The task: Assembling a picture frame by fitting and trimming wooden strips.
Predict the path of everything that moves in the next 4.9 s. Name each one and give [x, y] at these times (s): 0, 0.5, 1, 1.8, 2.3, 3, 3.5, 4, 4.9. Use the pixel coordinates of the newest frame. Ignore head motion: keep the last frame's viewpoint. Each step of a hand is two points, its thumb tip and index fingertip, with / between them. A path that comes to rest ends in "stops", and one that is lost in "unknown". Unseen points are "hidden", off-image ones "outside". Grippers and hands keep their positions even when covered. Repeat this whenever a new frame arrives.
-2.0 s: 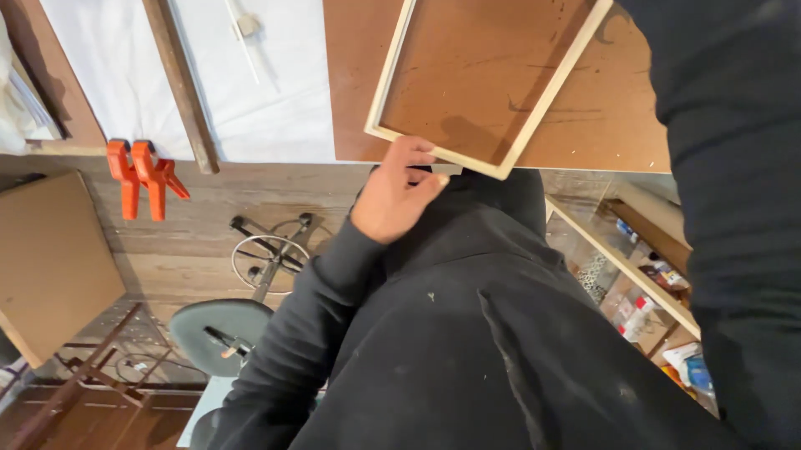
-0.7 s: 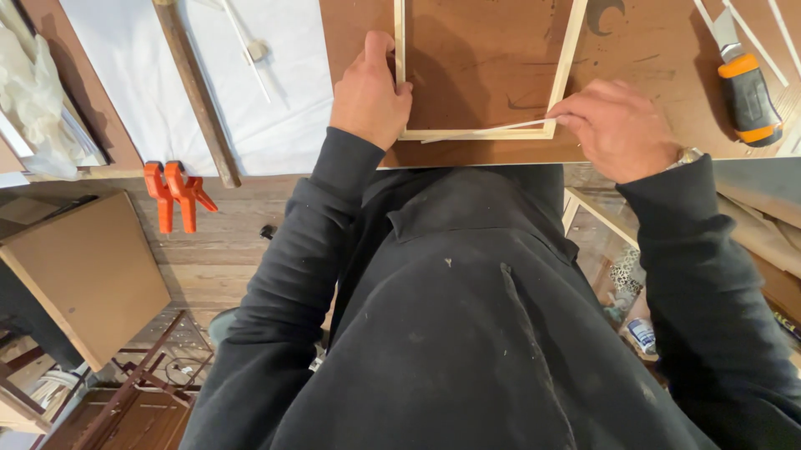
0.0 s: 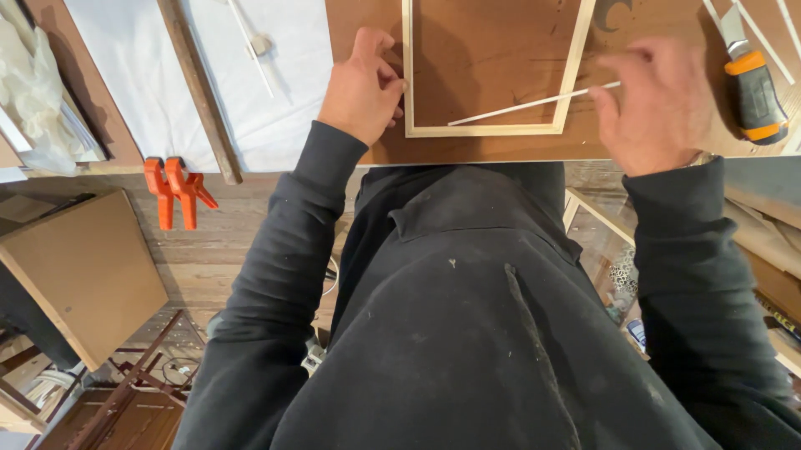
thin white strip: [534, 104] [534, 104] [534, 104] [534, 104] [534, 104] [534, 104] [534, 104] [507, 90] [485, 121]
left hand: [400, 85]/[390, 44] [397, 95]/[386, 69] [396, 96]/[385, 73] [397, 96]/[387, 72] [400, 96]/[390, 72] [390, 92]/[410, 60] [397, 94]/[402, 84] [398, 91]/[404, 80] [397, 89]/[403, 76]
right hand: [593, 96]/[597, 72] [421, 90]/[440, 110] [417, 91]/[436, 108] [418, 90]/[436, 107] [421, 90]/[438, 108] [415, 93]/[430, 105] [589, 59]/[607, 60] [587, 109]/[586, 106] [567, 117]/[558, 113]

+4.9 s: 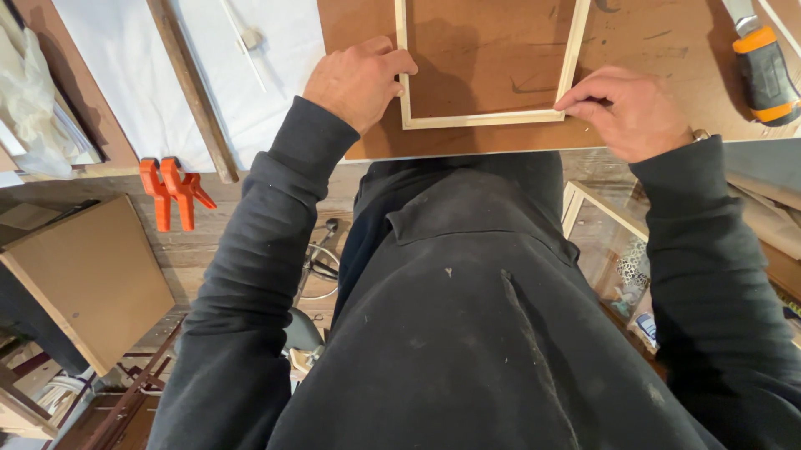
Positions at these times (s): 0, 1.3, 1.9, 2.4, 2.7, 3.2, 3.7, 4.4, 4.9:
left hand: [398, 84]/[403, 71] [399, 87]/[406, 74] [410, 111]/[406, 113] [400, 102]/[402, 96] [407, 105]/[406, 92] [407, 98]/[406, 87] [404, 98]/[405, 99] stops

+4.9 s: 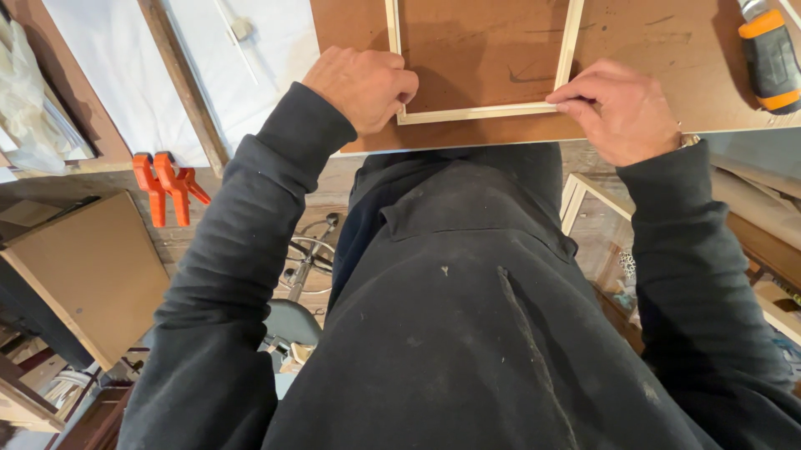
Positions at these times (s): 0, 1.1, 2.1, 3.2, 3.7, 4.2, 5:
thin white strip: [483, 109] [487, 113] [502, 110] [484, 106] [534, 105] stops
left hand: [397, 94]/[397, 95] [399, 36]/[394, 33] [474, 114]/[481, 108] [376, 64]/[373, 47] [378, 85]/[375, 44] [382, 86]/[374, 44] [383, 70]/[371, 36]
right hand: [563, 104]/[556, 98] [560, 109]/[555, 103] [562, 108]/[554, 103] [554, 83]/[554, 78] [404, 95]/[394, 41] [402, 94]/[388, 44] [409, 105]/[420, 100]

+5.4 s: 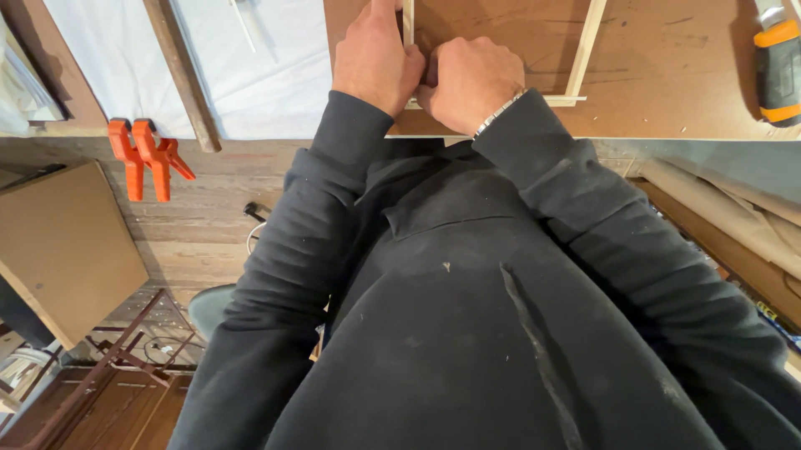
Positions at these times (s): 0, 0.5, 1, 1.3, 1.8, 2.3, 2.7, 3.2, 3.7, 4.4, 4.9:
light wooden picture frame: [498, 40] [498, 41] [496, 41] [505, 40] [525, 29] stops
thin white strip: [553, 98] [552, 97] [559, 96] [504, 104] [516, 100] stops
orange and black utility knife: [780, 56] [780, 56] [780, 56] [780, 56] [794, 67] [799, 73] [790, 80] [588, 175] [566, 164] stops
left hand: [406, 47]/[398, 9] [409, 37]/[396, 14] [406, 37]/[394, 13] [432, 38]/[410, 8] [578, 103]/[595, 86] [583, 99]/[597, 81] [581, 100]/[599, 86] [582, 97]/[601, 85] [586, 91]/[600, 81] stops
right hand: [425, 89]/[439, 86] [415, 90]/[440, 80] [415, 95]/[447, 80] [569, 63]/[582, 75] [764, 105]/[800, 82] [770, 104]/outside [773, 107]/outside [577, 175]/[607, 156] [557, 167]/[585, 158] stops

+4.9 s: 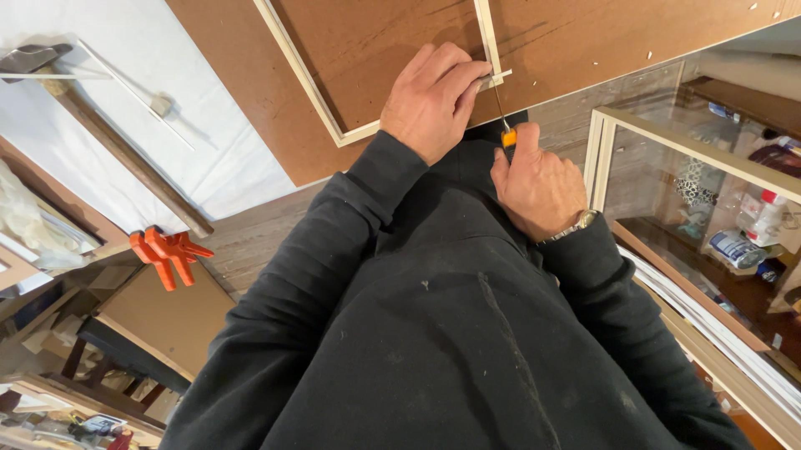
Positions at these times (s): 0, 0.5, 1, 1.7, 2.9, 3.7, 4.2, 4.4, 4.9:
light wooden picture frame: [386, 49] [386, 50] [386, 50] [391, 51] [387, 51] [379, 47] [372, 45] stops
orange and black utility knife: [511, 145] [510, 145] [509, 143] [507, 128] [505, 130] [506, 141] stops
left hand: [477, 82]/[483, 69] [478, 81]/[484, 68] [478, 93]/[479, 79] [478, 93]/[481, 82] [478, 90]/[480, 84] [474, 90]/[474, 81] [467, 94]/[465, 86] [463, 98]/[468, 73] [453, 98]/[466, 56]
right hand: [498, 153]/[527, 136] [498, 153]/[527, 136] [498, 154]/[528, 139] [494, 141]/[526, 128] [493, 145]/[527, 132] [494, 154]/[530, 142] [498, 154]/[533, 143] [496, 156]/[534, 146] [495, 155]/[532, 167]

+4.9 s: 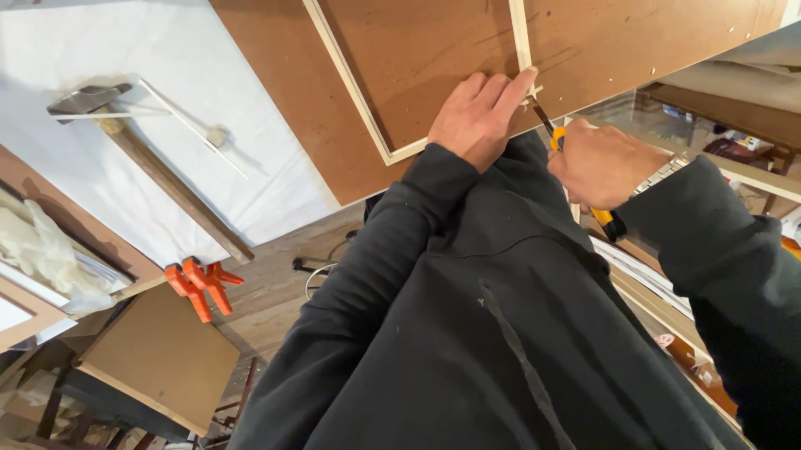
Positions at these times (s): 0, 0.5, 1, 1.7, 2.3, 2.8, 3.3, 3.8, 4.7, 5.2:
light wooden picture frame: [428, 60] [423, 58] [440, 56] [456, 48] [478, 43] [484, 45] [482, 46] [476, 49] stops
thin white strip: [467, 121] [466, 127] [474, 127] [484, 120] [500, 114] [499, 115] [497, 112] [487, 115] stops
orange and black utility knife: [564, 150] [599, 147] [582, 83] [737, 89] [737, 113] [707, 21] outside stops
left hand: [509, 109]/[531, 70] [518, 115]/[524, 74] [530, 108]/[537, 70] [546, 99]/[542, 97] [536, 100]/[534, 96] [457, 138]/[460, 122] [438, 145]/[441, 137] [431, 143]/[428, 144] [423, 149]/[416, 124] [423, 143]/[416, 141]
right hand: [553, 161]/[587, 169] [573, 152]/[604, 192] [550, 87]/[554, 90] [700, 89]/[700, 92] [714, 119]/[720, 115] [692, 47]/[713, 3] [590, 73]/[600, 57] [532, 93]/[530, 88] [575, 99]/[570, 74] [562, 92]/[560, 82]

